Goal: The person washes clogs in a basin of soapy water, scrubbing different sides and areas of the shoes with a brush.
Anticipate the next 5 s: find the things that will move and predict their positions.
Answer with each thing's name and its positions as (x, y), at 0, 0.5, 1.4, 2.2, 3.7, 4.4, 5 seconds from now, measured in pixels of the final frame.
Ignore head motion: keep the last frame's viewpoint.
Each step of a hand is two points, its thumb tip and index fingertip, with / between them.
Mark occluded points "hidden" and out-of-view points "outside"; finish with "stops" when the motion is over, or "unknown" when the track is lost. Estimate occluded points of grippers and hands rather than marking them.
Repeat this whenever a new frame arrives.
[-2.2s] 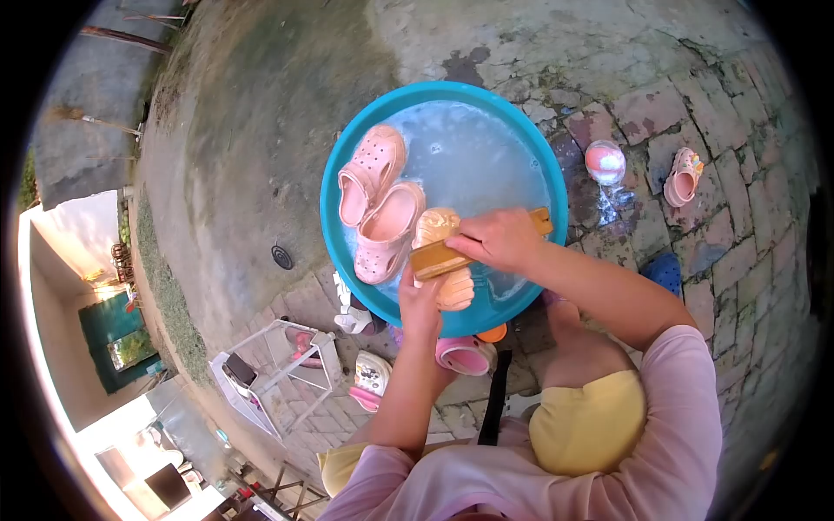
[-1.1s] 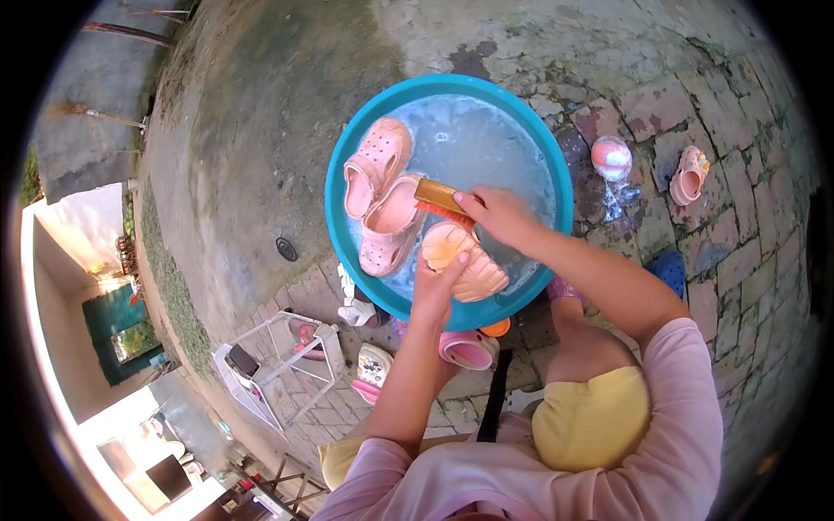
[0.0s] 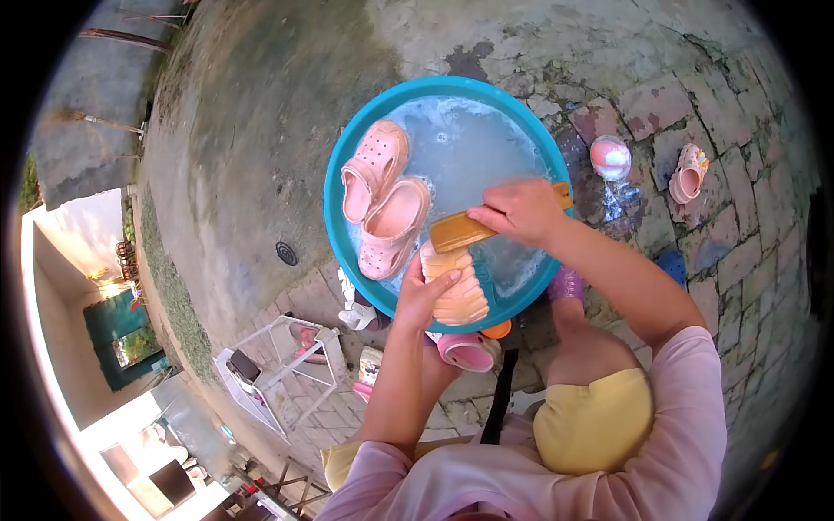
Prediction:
small pink clog with green charm: (453, 283) (446, 278) (439, 251) (470, 239) (401, 198) (413, 214) (402, 197)
wooden scrub brush with orange bristles: (498, 218) (497, 212) (508, 211) (494, 217) (436, 235) (469, 183) (440, 242)
left hand: (458, 275)/(445, 244) (458, 266)/(445, 245) (444, 267)/(425, 238) (428, 250)/(392, 224) (377, 209)/(397, 187) (377, 228)/(394, 202) (379, 212)/(399, 192)
right hand: (473, 212)/(500, 211) (471, 210)/(498, 210) (500, 214)/(497, 169) (473, 219)/(469, 212) (426, 247)/(409, 218) (461, 184)/(453, 155) (428, 255)/(413, 228)

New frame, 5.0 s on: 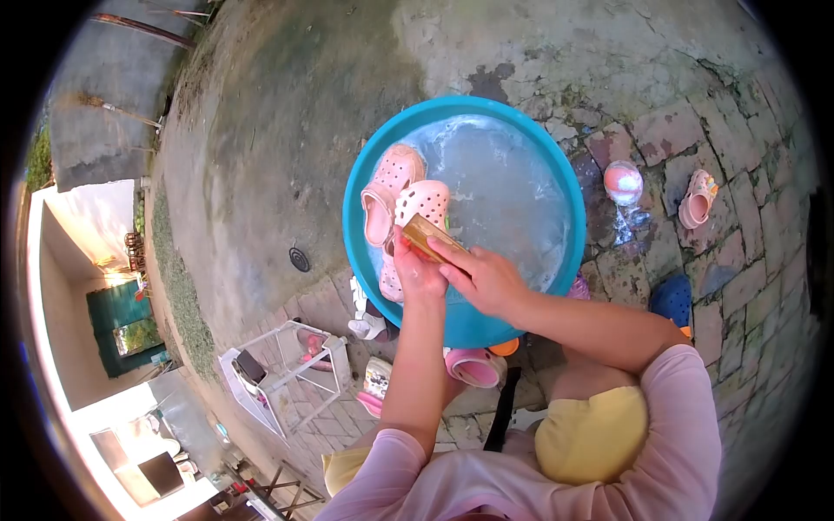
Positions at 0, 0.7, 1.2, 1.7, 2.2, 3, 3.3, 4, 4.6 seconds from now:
small pink clog with green charm: (422, 212) (419, 227) (440, 240) (431, 242) (428, 251) (417, 238) (410, 238) (453, 269) (456, 266)
wooden scrub brush with orange bristles: (459, 258) (486, 242) (500, 199) (466, 233) (483, 230) (464, 255) (464, 250) (504, 236) (492, 240)
left hand: (400, 225)/(419, 207) (391, 234)/(406, 210) (419, 245)/(433, 227) (446, 246)/(454, 234) (444, 265)/(444, 245) (436, 242)/(437, 226) (441, 252)/(445, 232) (454, 255)/(447, 237) (462, 260)/(449, 241)
right hand: (446, 271)/(433, 243) (477, 241)/(474, 213) (488, 192)/(488, 169) (460, 240)/(447, 214) (473, 239)/(464, 211) (451, 255)/(437, 223) (446, 260)/(431, 234) (489, 228)/(484, 210) (480, 237)/(476, 217)

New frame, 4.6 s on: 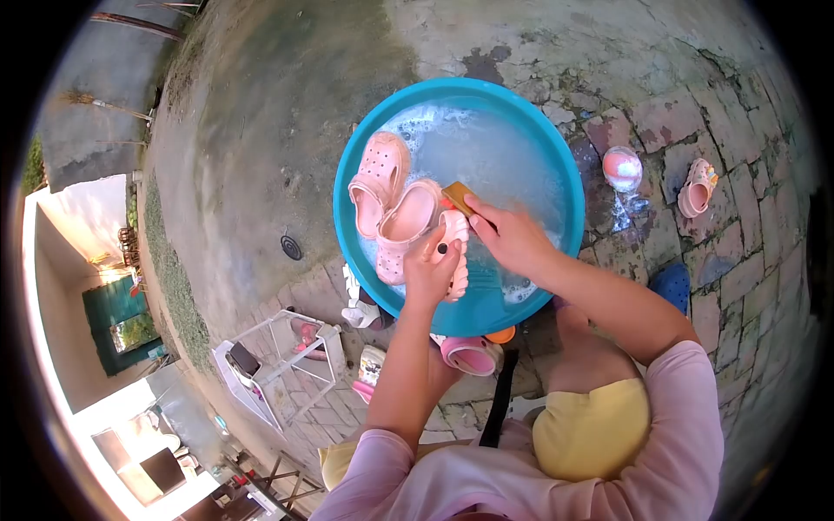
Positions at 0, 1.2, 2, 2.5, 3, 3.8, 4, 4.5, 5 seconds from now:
small pink clog with green charm: (451, 253) (441, 207) (444, 199) (463, 228) (449, 240) (447, 248) (445, 244) (449, 270) (454, 265)
wooden scrub brush with orange bristles: (489, 225) (474, 208) (475, 232) (503, 188) (504, 211) (482, 250) (477, 283) (518, 228) (495, 278)
left hand: (457, 246)/(443, 227) (465, 205)/(452, 185) (456, 222)/(437, 204) (467, 249)/(452, 231) (449, 259)/(437, 236) (462, 272)/(454, 254) (453, 273)/(446, 260) (471, 292)/(451, 273) (469, 287)/(463, 270)
right hand: (476, 222)/(471, 201) (463, 215)/(454, 180) (458, 231)/(446, 198) (480, 174)/(485, 146) (490, 208)/(489, 182) (460, 249)/(451, 223) (456, 286)/(443, 262) (497, 221)/(492, 200) (471, 276)/(461, 253)

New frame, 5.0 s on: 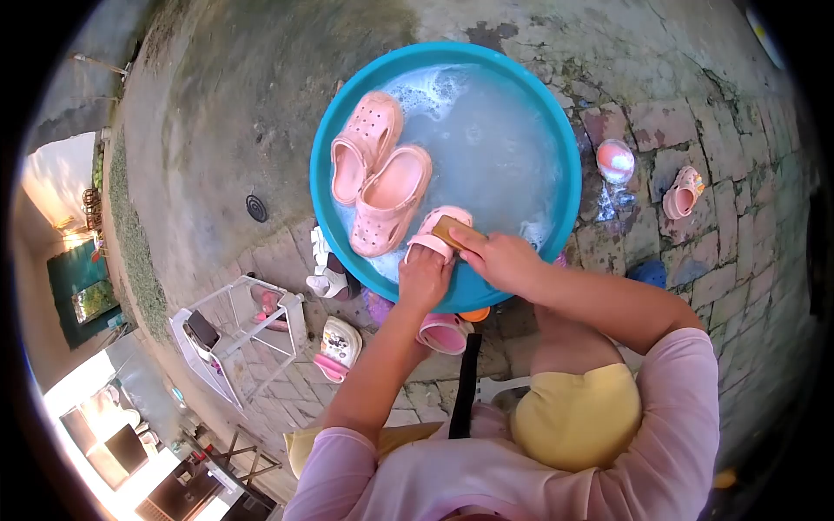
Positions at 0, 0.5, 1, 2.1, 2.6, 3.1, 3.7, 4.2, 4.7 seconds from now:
small pink clog with green charm: (438, 236) (430, 238) (438, 234) (443, 231) (460, 206) (441, 202) (422, 194) (392, 190) (427, 195)
wooden scrub brush with orange bristles: (485, 253) (460, 221) (513, 174) (493, 205) (520, 175) (502, 167) (472, 168) (469, 202) (509, 150)
left hand: (452, 260)/(447, 242) (449, 258)/(443, 240) (450, 257)/(442, 243) (457, 261)/(451, 242) (466, 258)/(450, 230) (402, 201)/(444, 177) (397, 189)/(426, 160) (422, 192)/(428, 185) (417, 204)/(418, 172)
right hand: (460, 248)/(450, 223) (439, 226)/(431, 203) (490, 163)/(494, 145) (473, 213)/(483, 164) (491, 197)/(522, 119) (482, 191)/(505, 110) (459, 180)/(453, 139) (465, 199)/(455, 166) (494, 136)/(491, 114)

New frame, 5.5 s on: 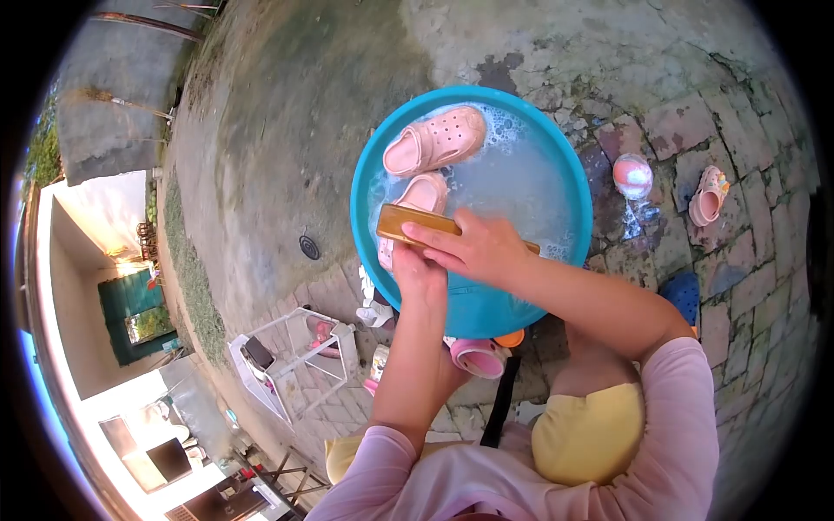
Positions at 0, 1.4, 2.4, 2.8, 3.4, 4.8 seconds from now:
small pink clog with green charm: (401, 244) (431, 268) (477, 230) (451, 226) (422, 207) (442, 204)
wooden scrub brush with orange bristles: (453, 234) (493, 226) (518, 206) (519, 225) (470, 240) (489, 235)
left hand: (396, 224)/(408, 204) (392, 243)/(424, 228) (448, 220)/(494, 223) (422, 221)/(455, 216) (398, 213)/(425, 195) (411, 212)/(439, 194)
right hand: (435, 257)/(407, 232) (472, 223)/(468, 196) (497, 191)/(507, 164) (514, 223)/(503, 195) (454, 244)/(446, 218) (469, 235)/(461, 210)

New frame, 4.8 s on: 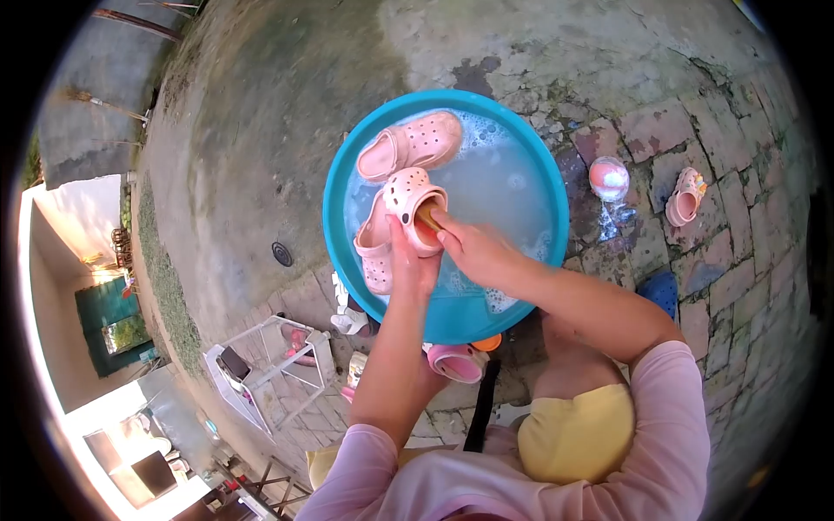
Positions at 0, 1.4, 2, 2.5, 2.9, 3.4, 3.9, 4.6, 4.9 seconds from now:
small pink clog with green charm: (417, 208) (407, 208) (434, 197) (431, 205) (426, 212) (460, 206) (464, 203) (460, 212) (470, 227)
wooden scrub brush with orange bristles: (465, 240) (483, 246) (504, 219) (495, 198) (507, 229) (493, 209) (495, 223) (495, 220) (495, 243)
left hand: (385, 217)/(413, 199) (385, 214)/(399, 201) (444, 225)/(421, 199) (427, 226)/(428, 207) (427, 220)/(419, 233) (470, 229)/(473, 243) (462, 223)/(465, 231) (446, 222)/(433, 210) (466, 229)/(453, 218)
right hand: (445, 240)/(436, 215) (473, 251)/(460, 227) (494, 228)/(485, 209) (491, 208)/(501, 173) (490, 226)/(492, 204) (474, 215)/(489, 198) (476, 213)/(486, 208) (472, 231)/(490, 211) (471, 229)/(487, 225)

